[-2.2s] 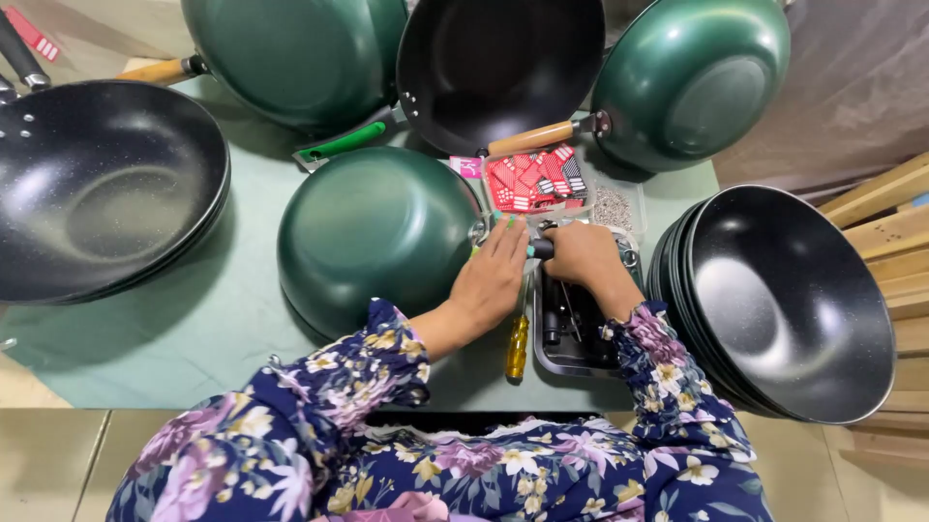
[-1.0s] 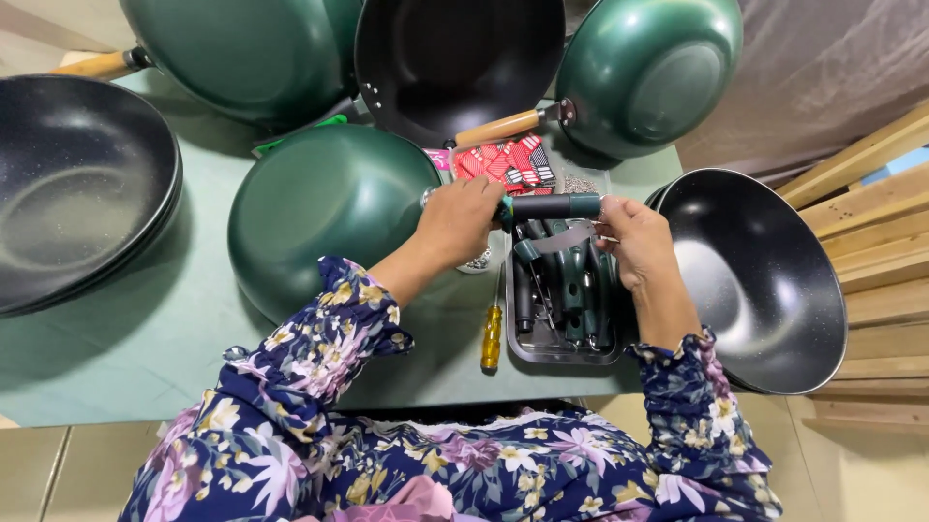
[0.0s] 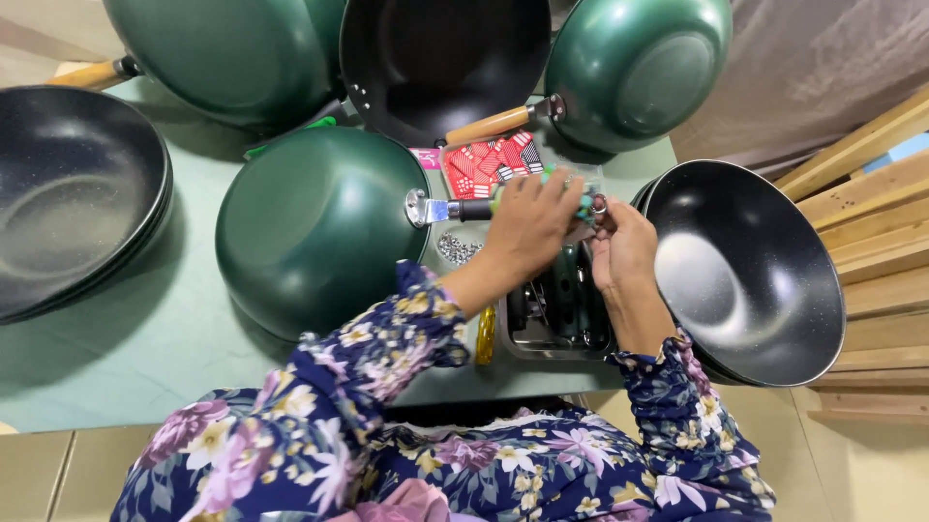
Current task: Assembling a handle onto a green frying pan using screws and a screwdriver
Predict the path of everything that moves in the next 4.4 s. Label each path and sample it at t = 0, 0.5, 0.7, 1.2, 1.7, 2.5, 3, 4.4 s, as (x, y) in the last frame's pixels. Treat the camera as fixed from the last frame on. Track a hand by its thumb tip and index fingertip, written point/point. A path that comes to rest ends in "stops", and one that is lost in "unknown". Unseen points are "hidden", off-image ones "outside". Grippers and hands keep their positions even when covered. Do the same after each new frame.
green patterned cloth: (559, 188) (465, 192) (497, 188) (575, 201) (543, 207) (469, 201) (455, 214) (437, 220)
left hand: (578, 210)/(583, 178) (473, 206)/(480, 183) (516, 212)/(534, 179) (597, 213)/(599, 205) (560, 218)/(545, 195) (454, 210)/(470, 190) (445, 242)/(459, 224) (434, 260)/(438, 245)
right hand: (609, 199)/(603, 203) (604, 199)/(600, 206) (607, 197)/(601, 203) (627, 199)/(611, 214) (603, 198)/(595, 209) (578, 198)/(593, 210) (579, 194)/(592, 206) (582, 191)/(595, 207)

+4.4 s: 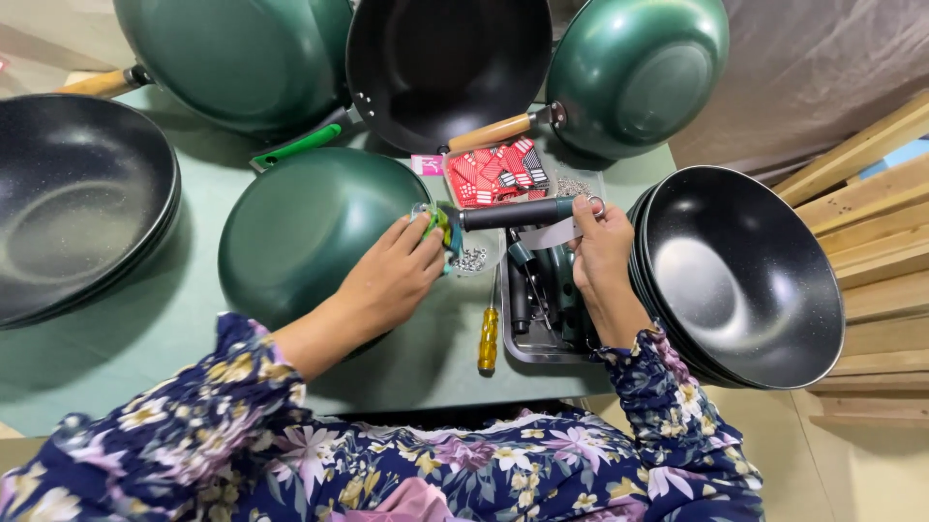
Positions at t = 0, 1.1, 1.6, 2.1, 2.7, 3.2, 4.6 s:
green wok with black and green handle: (325, 244) (325, 246) (325, 248) (324, 244) (323, 245) (327, 240) (342, 256)
green patterned cloth: (438, 225) (474, 202) (573, 187) (509, 193) (461, 199) (452, 228) (337, 129)
left hand: (435, 265)/(439, 249) (506, 215)/(496, 184) (613, 200)/(616, 173) (515, 215)/(530, 183) (445, 212)/(454, 197) (446, 245)/(444, 247) (321, 131)/(325, 126)
right hand: (582, 196)/(595, 211) (583, 192)/(595, 207) (642, 186)/(602, 208) (580, 195)/(594, 204) (576, 192)/(593, 203) (576, 196)/(591, 207) (587, 190)/(604, 194)

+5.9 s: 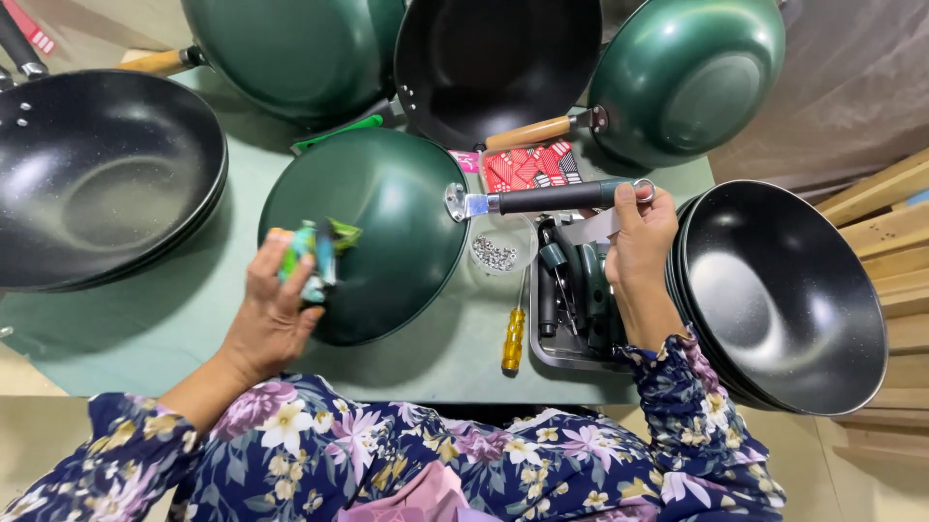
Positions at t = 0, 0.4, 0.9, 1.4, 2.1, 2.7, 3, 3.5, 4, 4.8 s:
green patterned cloth: (314, 254) (415, 178) (482, 178) (578, 169) (639, 166) (494, 184) (519, 184) (630, 175) (613, 182) (495, 196)
left hand: (324, 311)/(313, 255) (413, 214)/(415, 176) (486, 200)/(485, 192) (585, 207)/(588, 174) (638, 209)/(650, 175) (486, 209)/(497, 183) (513, 213)/(527, 187) (648, 208)/(667, 180) (592, 208)/(619, 178) (498, 200)/(499, 195)
right hand: (624, 183)/(640, 191) (625, 184)/(640, 190) (615, 179)/(633, 190) (678, 181)/(634, 187) (676, 198)/(634, 199) (634, 189)/(631, 192) (641, 193)/(630, 195) (672, 191)/(645, 198) (661, 192)/(641, 197) (620, 192)/(627, 201)

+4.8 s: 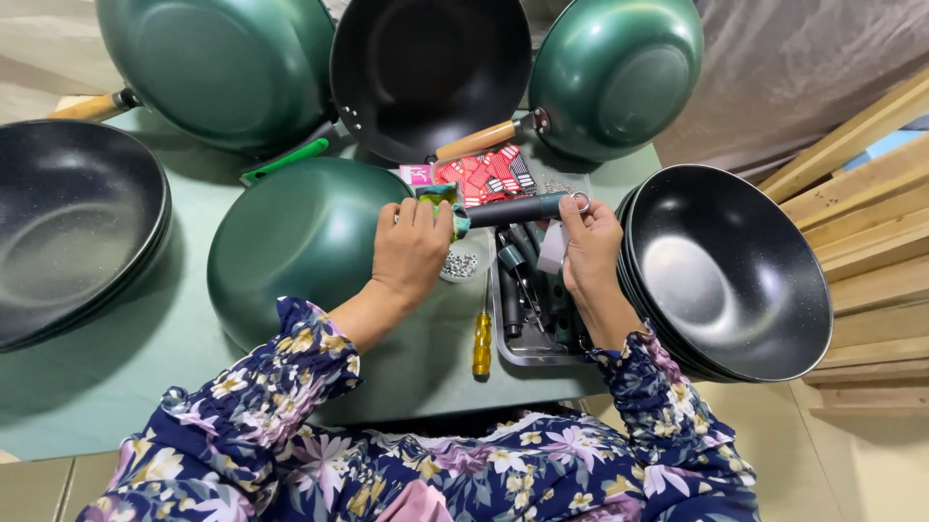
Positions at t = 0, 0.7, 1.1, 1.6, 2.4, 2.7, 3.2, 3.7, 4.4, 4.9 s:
green patterned cloth: (440, 207) (433, 272) (424, 220) (423, 181) (386, 150) (419, 185) (410, 313) (356, 209) (331, 129) (212, 214)
left hand: (443, 210)/(443, 206) (431, 304)/(438, 277) (404, 221)/(407, 218) (406, 197)/(414, 194) (373, 134)/(381, 126) (407, 184)/(409, 180) (387, 338)/(380, 344) (340, 231)/(350, 234) (316, 132)/(322, 134) (215, 220)/(223, 228)
right hand: (560, 191)/(569, 199) (557, 188)/(571, 199) (556, 179)/(571, 189) (548, 173)/(563, 182) (553, 177)/(571, 183) (547, 173)/(569, 182) (549, 177)/(568, 185) (547, 178)/(563, 184) (552, 177)/(570, 183) (559, 177)/(573, 185)

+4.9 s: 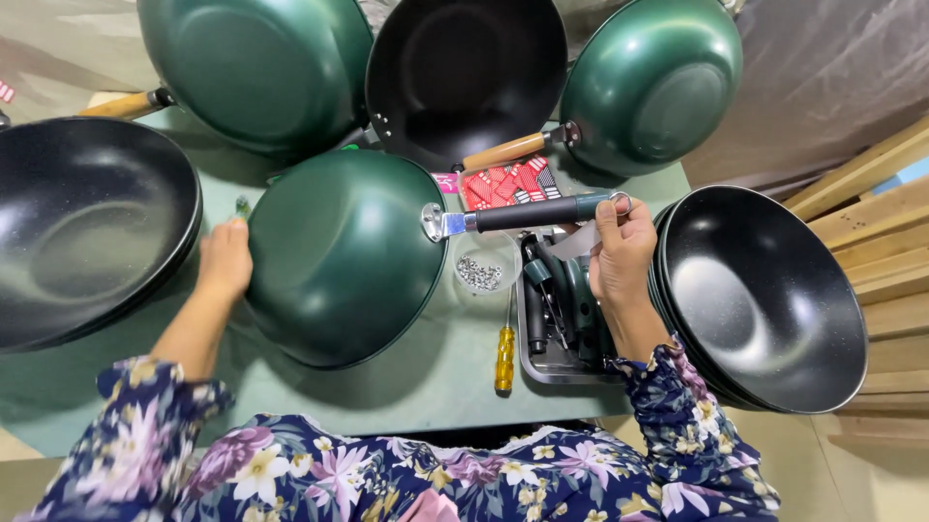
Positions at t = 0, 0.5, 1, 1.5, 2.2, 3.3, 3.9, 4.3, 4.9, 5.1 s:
green wok with black and green handle: (344, 257) (343, 253) (343, 251) (345, 253) (346, 257) (348, 248) (353, 250) (348, 248) (359, 254) (363, 255)
green patterned cloth: (241, 212) (273, 326) (365, 215) (308, 144) (348, 216) (581, 188) (643, 199) (582, 253) (497, 331) (497, 331)
left hand: (244, 218)/(249, 226) (330, 345)/(263, 322) (399, 283)/(394, 238) (320, 174)/(319, 155) (392, 295)/(372, 237) (577, 215)/(594, 195) (633, 248)/(632, 244) (565, 288)/(567, 287) (517, 284)/(527, 278) (474, 269)/(501, 241)
right hand: (600, 193)/(614, 202) (602, 200)/(616, 209) (600, 195)/(616, 204) (598, 195)/(614, 203) (606, 195)/(617, 205) (661, 203)/(623, 207) (645, 202)/(612, 206) (618, 198)/(616, 210) (615, 191)/(638, 209) (639, 186)/(658, 207)

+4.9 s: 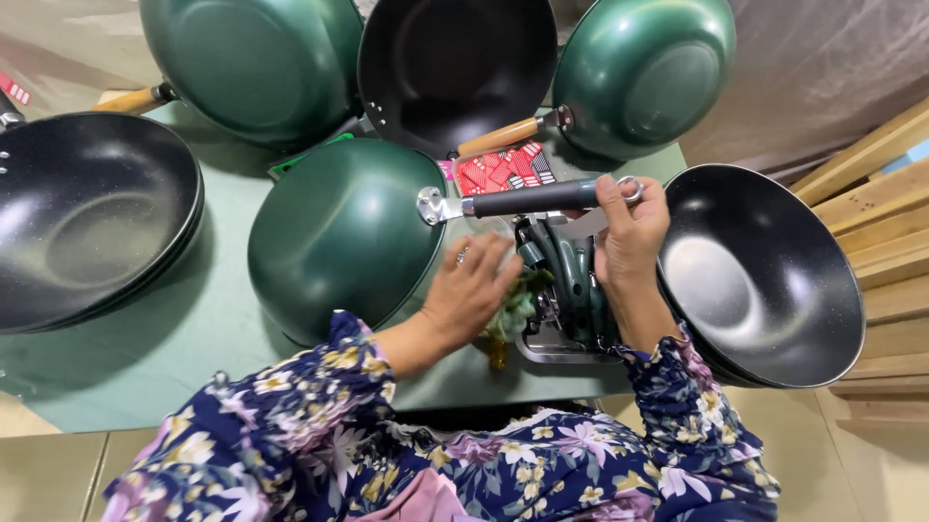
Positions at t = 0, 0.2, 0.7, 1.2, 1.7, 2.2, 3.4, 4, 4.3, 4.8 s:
green wok with black and green handle: (347, 239) (350, 239) (321, 227) (309, 201) (341, 219) (346, 187) (123, 176) (8, 195) (27, 209) (52, 224)
left hand: (506, 268)/(515, 261) (460, 252)/(485, 223) (360, 235)/(389, 209) (279, 212)/(329, 178) (221, 217)/(262, 153) (217, 204)/(206, 174) (166, 331)/(209, 348) (20, 314)/(88, 329) (21, 314)/(90, 323) (32, 318)/(95, 325)
right hand: (596, 171)/(620, 188) (619, 165)/(639, 186) (656, 139)/(629, 127) (440, 217)/(452, 194) (424, 205)/(435, 195) (452, 197)/(459, 178) (309, 148)/(318, 149) (192, 140)/(204, 142) (190, 155)/(204, 152) (191, 155)/(203, 151)

